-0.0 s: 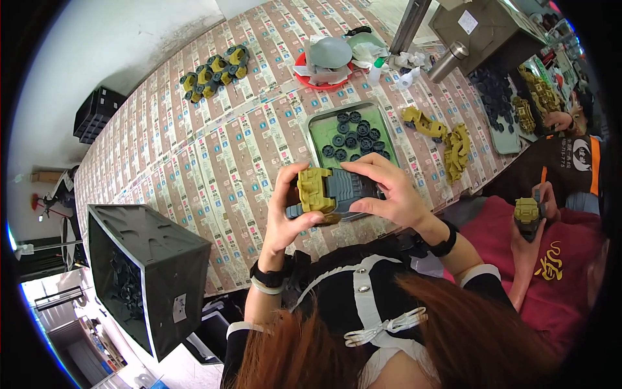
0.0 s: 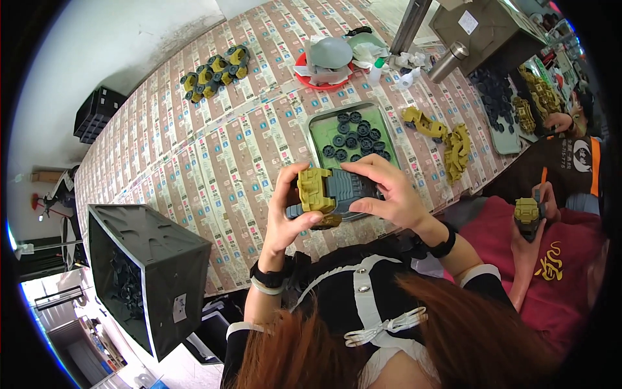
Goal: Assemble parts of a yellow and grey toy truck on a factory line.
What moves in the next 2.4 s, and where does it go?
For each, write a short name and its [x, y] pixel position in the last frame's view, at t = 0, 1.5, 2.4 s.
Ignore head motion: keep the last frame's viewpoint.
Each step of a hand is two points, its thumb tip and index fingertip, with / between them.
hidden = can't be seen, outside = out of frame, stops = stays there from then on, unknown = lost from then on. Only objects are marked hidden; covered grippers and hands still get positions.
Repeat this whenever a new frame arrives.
left hand: [325, 216]/[306, 166] [351, 208]/[276, 145] [345, 196]/[282, 146]
right hand: [352, 213]/[345, 166] [348, 212]/[345, 148] [342, 185]/[342, 144]

